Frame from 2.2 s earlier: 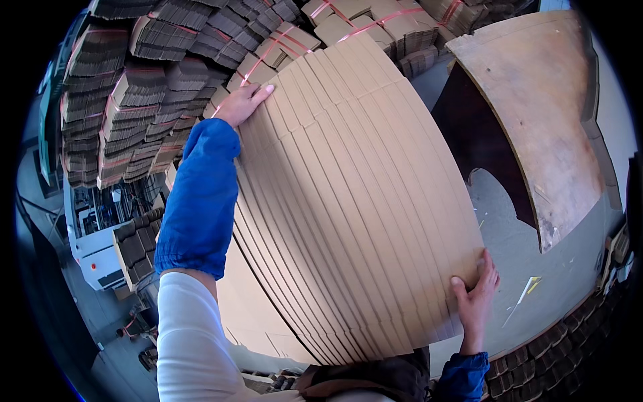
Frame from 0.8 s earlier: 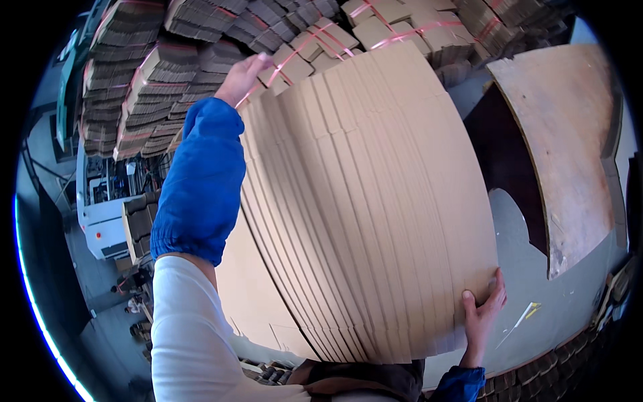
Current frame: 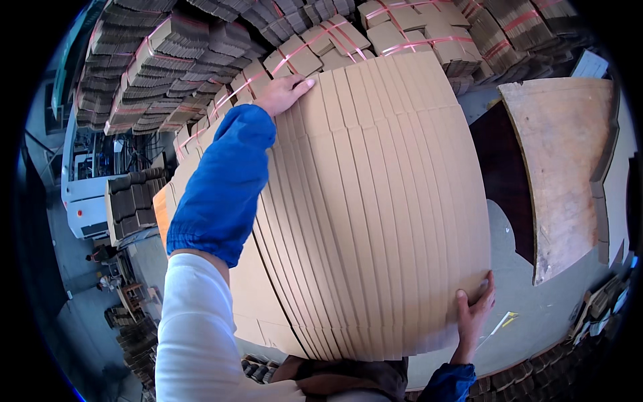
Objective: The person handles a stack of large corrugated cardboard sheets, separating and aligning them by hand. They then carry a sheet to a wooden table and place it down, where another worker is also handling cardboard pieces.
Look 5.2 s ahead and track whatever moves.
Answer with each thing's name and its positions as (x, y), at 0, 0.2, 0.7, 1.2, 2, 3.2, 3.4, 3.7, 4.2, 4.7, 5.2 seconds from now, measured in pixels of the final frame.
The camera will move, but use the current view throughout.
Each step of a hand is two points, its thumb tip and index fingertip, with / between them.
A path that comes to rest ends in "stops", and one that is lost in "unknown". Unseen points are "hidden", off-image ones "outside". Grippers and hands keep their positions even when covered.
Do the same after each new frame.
fanned stack of brown cardboard sheets: (372, 211) (368, 212) (358, 211) (354, 213) (360, 213) (396, 248) (384, 240) (386, 233) (379, 224) (377, 218) (377, 216)
left hand: (308, 81)/(301, 79) (309, 85)/(302, 83) (231, 114)/(228, 116) (234, 117)/(230, 120) (238, 119)/(231, 109) (429, 299)/(433, 293) (428, 300)/(431, 294) (428, 262)/(433, 252) (427, 238)/(426, 225) (427, 241)/(425, 226) (425, 243)/(423, 228)
right hand: (461, 294)/(491, 273) (459, 295)/(490, 273) (466, 292)/(496, 272) (468, 291)/(496, 270) (461, 292)/(490, 271) (440, 330)/(445, 328) (438, 333)/(442, 332) (439, 328)/(445, 326) (439, 283)/(459, 264) stops

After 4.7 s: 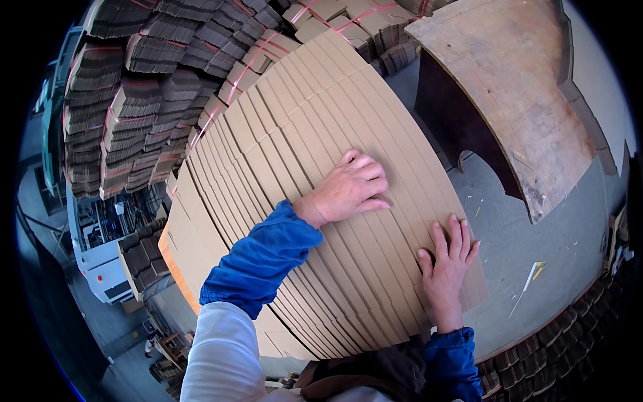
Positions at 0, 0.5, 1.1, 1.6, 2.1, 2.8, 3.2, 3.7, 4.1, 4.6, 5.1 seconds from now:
fanned stack of brown cardboard sheets: (328, 201) (327, 200) (341, 208) (340, 207) (328, 204) (327, 203) (341, 212) (328, 205) (327, 204) (332, 214) (340, 219)
left hand: (386, 209)/(377, 194) (384, 212)/(376, 197) (380, 209)/(374, 194) (376, 210)/(372, 194) (387, 256)/(385, 241) (384, 259)/(383, 242) (383, 255)/(382, 239) (369, 245)/(365, 227) (369, 247)/(364, 227) (366, 243)/(363, 224) (364, 243)/(360, 225)

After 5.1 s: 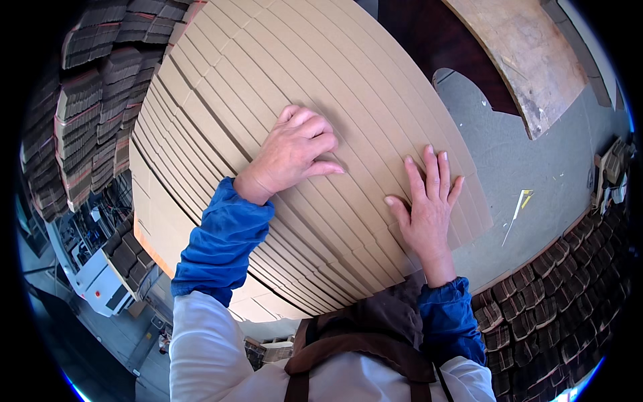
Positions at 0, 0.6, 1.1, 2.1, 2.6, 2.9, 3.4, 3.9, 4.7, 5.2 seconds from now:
fanned stack of brown cardboard sheets: (303, 149) (288, 137) (300, 141) (292, 129) (286, 129) (297, 129) (299, 128) (297, 126) (301, 125) (315, 143)
left hand: (337, 173)/(328, 151) (341, 173)/(331, 151) (261, 120)/(263, 102) (209, 54)/(210, 46) (211, 49)/(211, 42) (211, 44)/(210, 37) (203, 44)/(200, 33) (205, 45)/(199, 36) (211, 38)/(205, 32) (327, 175)/(334, 163)
right hand: (392, 199)/(408, 159) (384, 243)/(389, 230) (380, 253)/(384, 252) (385, 253)/(388, 249) (387, 248)/(390, 246) (386, 244)/(391, 243) (384, 246)/(389, 243) (386, 246)/(390, 244) (388, 244)/(391, 241) (382, 242)/(391, 237)

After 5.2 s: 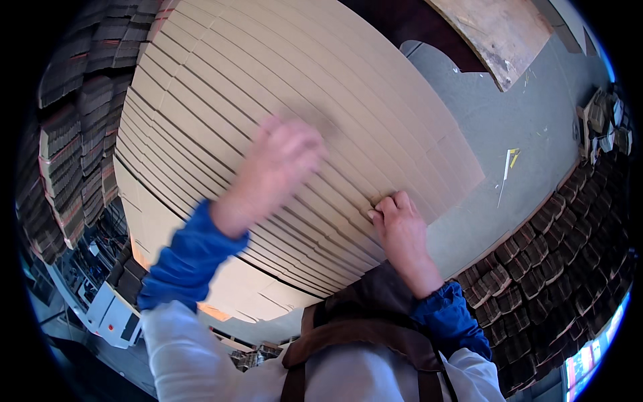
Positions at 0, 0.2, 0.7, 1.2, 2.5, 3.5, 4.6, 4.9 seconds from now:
fanned stack of brown cardboard sheets: (289, 131) (285, 141) (295, 151) (276, 138) (275, 157) (266, 146) (255, 146) (255, 137)
left hand: (306, 159)/(310, 146) (342, 205)/(345, 190) (354, 217)/(355, 196) (361, 218)/(362, 200) (316, 195)/(310, 172) (316, 208)/(310, 191) (186, 112)/(183, 103) (163, 95)/(160, 84)
right hand: (372, 216)/(380, 210) (373, 209)/(381, 186) (373, 199)/(378, 166) (377, 199)/(384, 167) (358, 196)/(365, 162) (352, 202)/(370, 160) (350, 245)/(353, 235) (353, 244)/(356, 240)

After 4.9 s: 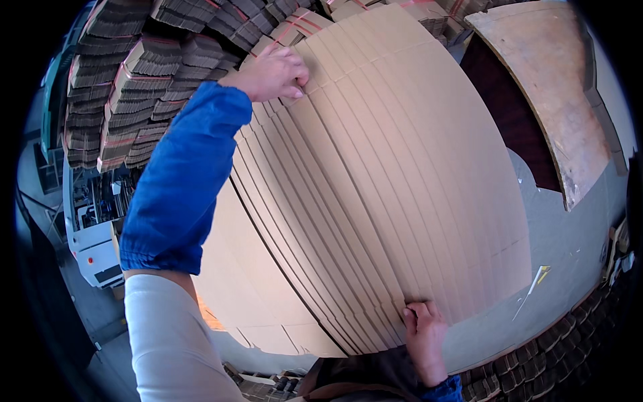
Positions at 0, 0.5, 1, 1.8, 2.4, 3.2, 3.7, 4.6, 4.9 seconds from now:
fanned stack of brown cardboard sheets: (374, 181) (378, 174) (378, 175) (376, 209) (374, 211) (386, 216) (389, 213) (377, 187) (367, 177)
left hand: (297, 93)/(299, 81) (313, 82)/(297, 85) (322, 83)/(304, 80) (372, 242)/(375, 222) (371, 242)/(371, 222) (368, 237)/(368, 217) (369, 238)/(367, 217) (375, 239)/(375, 220) (366, 215)/(365, 203)
right hand: (407, 313)/(411, 310) (406, 313)/(410, 310) (408, 314)/(412, 311) (414, 281)/(423, 258) (415, 312)/(421, 306) (407, 319)/(412, 318) (407, 317)/(412, 316) (379, 194)/(379, 166) (351, 138)/(351, 110)

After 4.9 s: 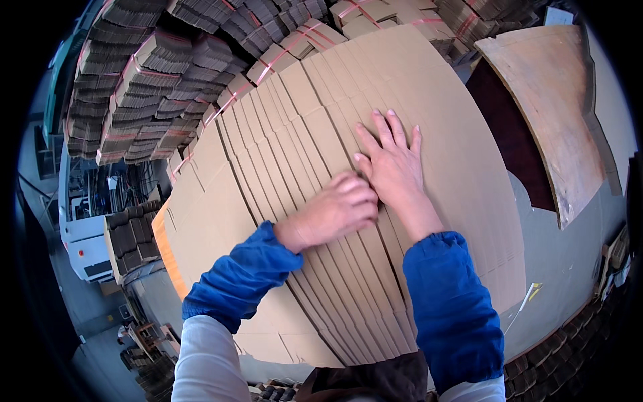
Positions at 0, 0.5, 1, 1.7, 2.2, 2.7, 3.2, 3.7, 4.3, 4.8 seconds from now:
fanned stack of brown cardboard sheets: (374, 193) (363, 185) (362, 184) (376, 199) (384, 193) (385, 194) (392, 196) (382, 197) (374, 195) (353, 182)
left hand: (372, 229)/(371, 218) (361, 209)/(360, 190) (362, 210)/(359, 190) (322, 145)/(319, 134) (300, 123)/(291, 119) (287, 125)/(288, 114) (300, 126)/(299, 116) (264, 90)/(260, 76) (283, 100)/(267, 88) (256, 98)/(255, 103)
right hand: (360, 154)/(362, 126) (363, 156)/(363, 129) (363, 156)/(363, 129) (392, 306)/(400, 301) (390, 322)/(395, 321) (391, 322)/(395, 323) (390, 323)/(395, 323) (390, 322)/(396, 321) (396, 246)/(404, 238) (258, 91)/(279, 91)

